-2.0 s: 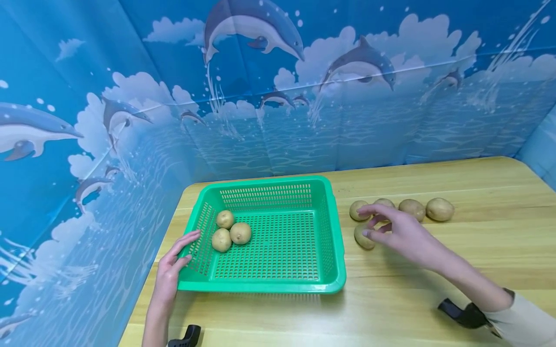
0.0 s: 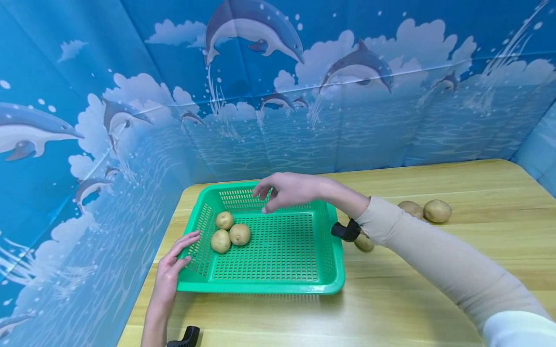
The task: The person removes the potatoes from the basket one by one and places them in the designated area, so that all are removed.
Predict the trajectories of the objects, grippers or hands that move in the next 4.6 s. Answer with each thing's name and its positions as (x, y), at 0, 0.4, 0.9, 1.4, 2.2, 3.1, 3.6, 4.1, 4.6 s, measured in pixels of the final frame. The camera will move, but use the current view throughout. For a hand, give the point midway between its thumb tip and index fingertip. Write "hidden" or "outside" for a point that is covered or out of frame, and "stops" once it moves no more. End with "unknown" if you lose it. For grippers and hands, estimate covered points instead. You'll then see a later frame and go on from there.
large potato: (240, 234) (240, 234) (240, 234) (240, 234) (240, 235) (241, 233) (239, 225) (237, 224) (237, 252)
right hand: (266, 205) (253, 210) (242, 216) (244, 225) (246, 237) (248, 235) (245, 227) (246, 221) (242, 235)

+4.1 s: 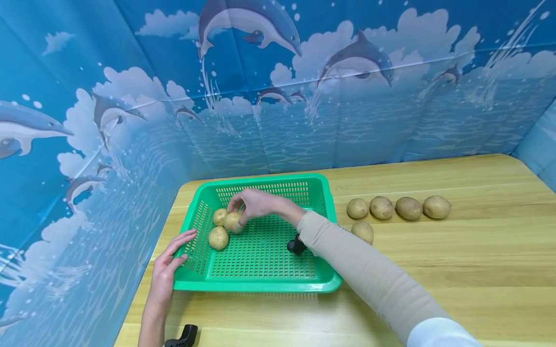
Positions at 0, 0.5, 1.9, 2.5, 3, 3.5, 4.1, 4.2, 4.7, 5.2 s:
large potato: (234, 222) (234, 251) (240, 264) (231, 243) (226, 226) (223, 209) (223, 187) (223, 187) (221, 179) (227, 176)
right hand: (244, 218) (239, 233) (244, 268) (236, 246) (232, 227) (229, 209) (230, 185) (230, 184) (228, 176) (233, 174)

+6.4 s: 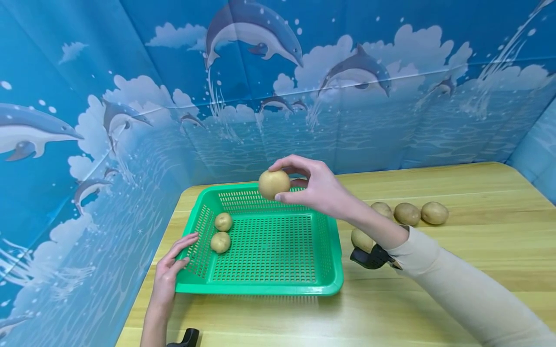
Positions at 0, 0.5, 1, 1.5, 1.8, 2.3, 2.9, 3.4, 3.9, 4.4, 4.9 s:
large potato: (275, 184) (298, 195) (321, 204) (344, 214) (358, 218) (373, 226) (388, 231) (395, 236) (389, 238) stops
right hand: (281, 184) (305, 195) (327, 205) (351, 213) (363, 218) (379, 224) (395, 227) (401, 232) (393, 233) stops

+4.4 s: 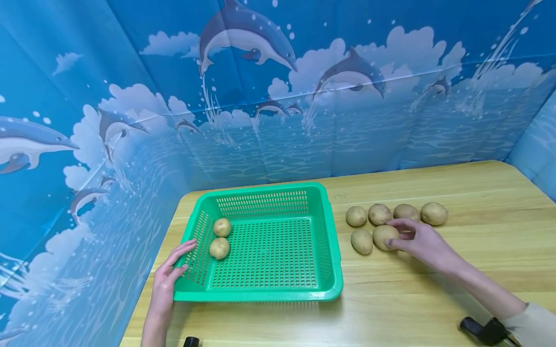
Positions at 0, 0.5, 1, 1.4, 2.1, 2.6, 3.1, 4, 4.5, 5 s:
right hand: (394, 231) (395, 233) (397, 232) (396, 233) (390, 223) (354, 230) (328, 229) (279, 237) (262, 232) (246, 228)

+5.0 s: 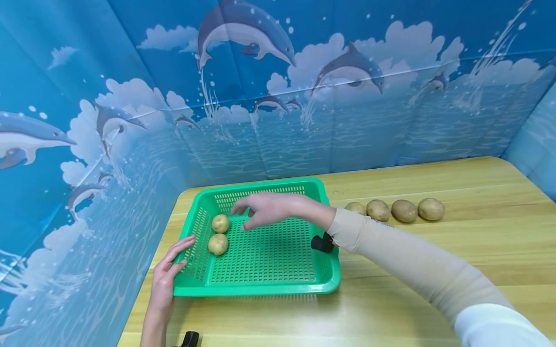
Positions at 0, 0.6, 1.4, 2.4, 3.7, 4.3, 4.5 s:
small round potato: (221, 224) (221, 224) (220, 224) (221, 225) (216, 221) (210, 209) (208, 205)
right hand: (245, 223) (231, 220) (225, 221) (225, 225) (221, 222) (216, 211) (214, 207)

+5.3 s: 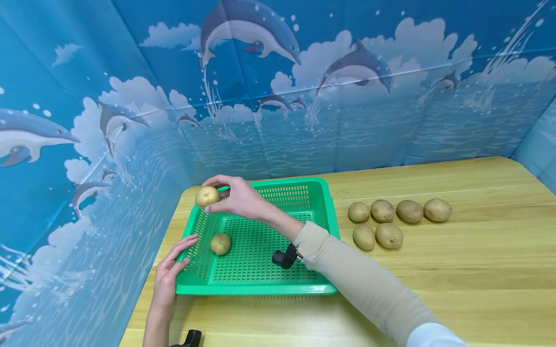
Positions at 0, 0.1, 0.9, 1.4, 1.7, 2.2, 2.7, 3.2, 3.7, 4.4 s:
small round potato: (208, 199) (209, 199) (223, 194) (235, 194) (247, 197) (279, 206) (310, 212) (335, 218) (359, 219) (397, 224)
right hand: (213, 200) (213, 201) (228, 196) (241, 197) (254, 202) (284, 210) (316, 217) (341, 221) (366, 222) (403, 226)

